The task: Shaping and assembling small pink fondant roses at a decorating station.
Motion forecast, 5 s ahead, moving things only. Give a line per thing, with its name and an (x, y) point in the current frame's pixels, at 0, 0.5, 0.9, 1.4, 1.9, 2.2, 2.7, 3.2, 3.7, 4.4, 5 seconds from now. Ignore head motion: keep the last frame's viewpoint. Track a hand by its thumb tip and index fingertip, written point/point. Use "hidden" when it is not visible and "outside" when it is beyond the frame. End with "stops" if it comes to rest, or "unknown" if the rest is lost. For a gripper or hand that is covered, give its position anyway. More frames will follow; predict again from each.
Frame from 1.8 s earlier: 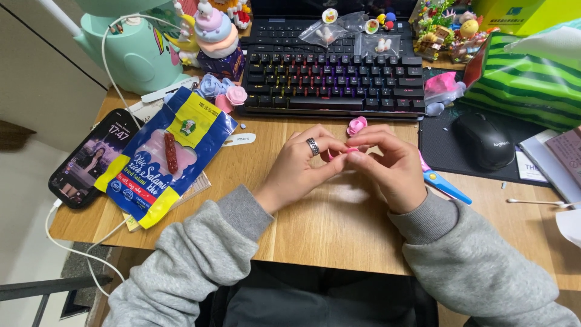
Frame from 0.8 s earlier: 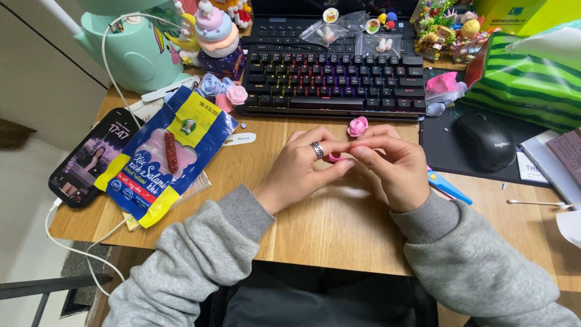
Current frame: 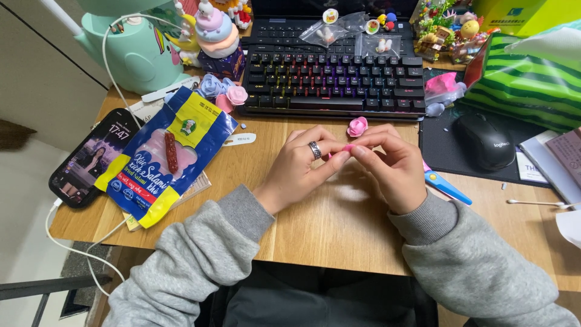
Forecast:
left hand: (346, 156)/(349, 153) (346, 156)/(347, 156) (351, 162)/(352, 152) (345, 157)/(343, 158) (345, 153)/(349, 151) (349, 161)/(352, 153) (347, 158)/(347, 155) (345, 157)/(350, 152) (348, 163)/(353, 155) (349, 165)/(355, 149) (356, 166)/(359, 147)
right hand: (354, 146)/(352, 142) (353, 149)/(350, 142) (353, 150)/(351, 141) (347, 155)/(348, 144) (349, 153)/(352, 138) (354, 148)/(353, 141) (346, 155)/(348, 142) (346, 156)/(349, 139) (350, 153)/(351, 143) stops

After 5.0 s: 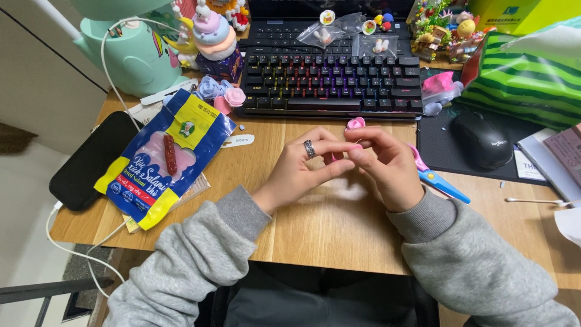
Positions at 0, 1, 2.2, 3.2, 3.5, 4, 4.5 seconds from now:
small pink fondant petal: (356, 147) (348, 148) (351, 148) (352, 151) (351, 151) (347, 149) (344, 154)
left hand: (352, 166)/(355, 147) (346, 155)/(347, 135) (345, 156)/(351, 151) (348, 166)/(352, 152) (346, 159)/(353, 152) (345, 160)/(349, 152) (346, 160)/(347, 159)

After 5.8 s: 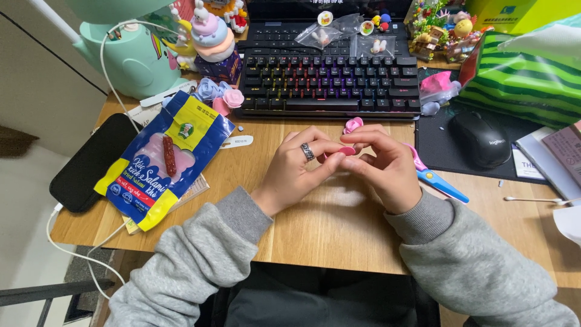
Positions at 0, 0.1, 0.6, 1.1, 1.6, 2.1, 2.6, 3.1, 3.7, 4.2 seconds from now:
small pink fondant petal: (346, 151) (347, 151) (346, 150) (343, 146) (336, 140) (329, 138) (326, 136) (331, 139) (332, 139) (345, 143)
left hand: (342, 156)/(347, 152) (343, 159)/(348, 153) (343, 158)/(348, 154) (342, 154)/(343, 149) (339, 145)/(342, 138) (342, 147)/(339, 136) (345, 149)/(337, 135) (339, 142)/(340, 140) (338, 142)/(339, 137) (338, 148)/(349, 137)
right hand: (339, 161)/(343, 136) (344, 154)/(344, 140) (345, 154)/(345, 140) (348, 148)/(349, 145) (345, 148)/(346, 139) (356, 141)/(351, 139) (356, 143)/(352, 139) (356, 144)/(350, 140) (354, 146)/(348, 140) (347, 146)/(341, 140)

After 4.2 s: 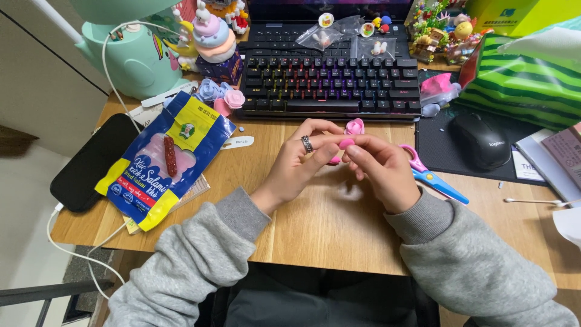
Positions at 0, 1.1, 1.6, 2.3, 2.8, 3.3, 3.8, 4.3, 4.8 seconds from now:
left hand: (338, 148)/(350, 137) (340, 149)/(342, 142) (341, 152)/(343, 147) (341, 157)/(346, 150) (344, 165)/(347, 151) (346, 161)/(347, 155) (347, 161)/(350, 156) (342, 155)/(345, 153) (342, 151)/(342, 146)
right hand: (347, 146)/(341, 140) (345, 146)/(348, 138) (348, 145)/(350, 138) (349, 147)/(348, 138) (347, 150)/(347, 141) (342, 157)/(345, 138) (349, 149)/(349, 141) stops

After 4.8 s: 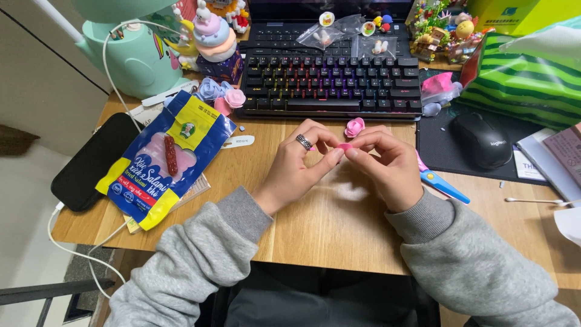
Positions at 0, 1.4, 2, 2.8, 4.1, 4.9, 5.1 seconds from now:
small pink fondant petal: (345, 146) (333, 133) (334, 133) (333, 135) (344, 143) (345, 143) (337, 134)
left hand: (343, 151)/(342, 145) (337, 137)/(340, 128) (335, 136)/(340, 138) (333, 135)/(340, 136) (347, 149)/(346, 137) (342, 148)/(343, 144) (340, 140)/(341, 138)
right hand: (346, 150)/(349, 144) (351, 145)/(348, 139) (352, 143)/(348, 137) (356, 143)/(349, 137) (348, 145)/(351, 140) (353, 146)/(353, 144) (414, 120)/(376, 117)

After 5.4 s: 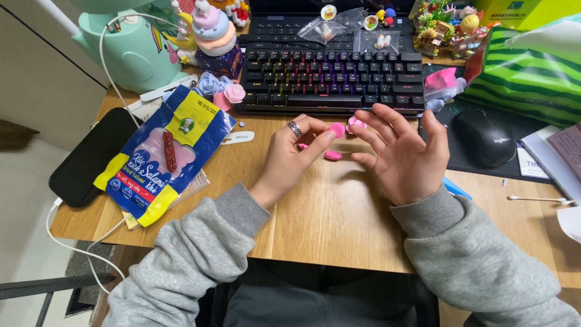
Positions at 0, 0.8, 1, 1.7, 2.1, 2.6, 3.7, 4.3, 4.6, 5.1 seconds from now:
small pink fondant petal: (337, 130) (347, 144) (346, 147) (354, 142) (357, 136) (370, 131) (383, 123) (381, 126) (382, 125) (362, 136)
left hand: (340, 135)/(340, 135) (348, 162)/(354, 149) (344, 154)/(350, 149) (350, 167)/(357, 151) (350, 161)/(353, 148) (337, 150)/(342, 143) (331, 153)/(328, 146) (332, 151)/(328, 146) (330, 155)/(328, 142) (330, 178)/(330, 151)
right hand: (430, 111)/(373, 109) (351, 145)/(351, 138) (345, 149)/(346, 137) (349, 144)/(350, 133) (356, 138)/(353, 133) (364, 134)/(361, 133) (384, 124)/(373, 139) (381, 127)/(365, 140) (381, 126)/(367, 135) (363, 137)/(359, 135)

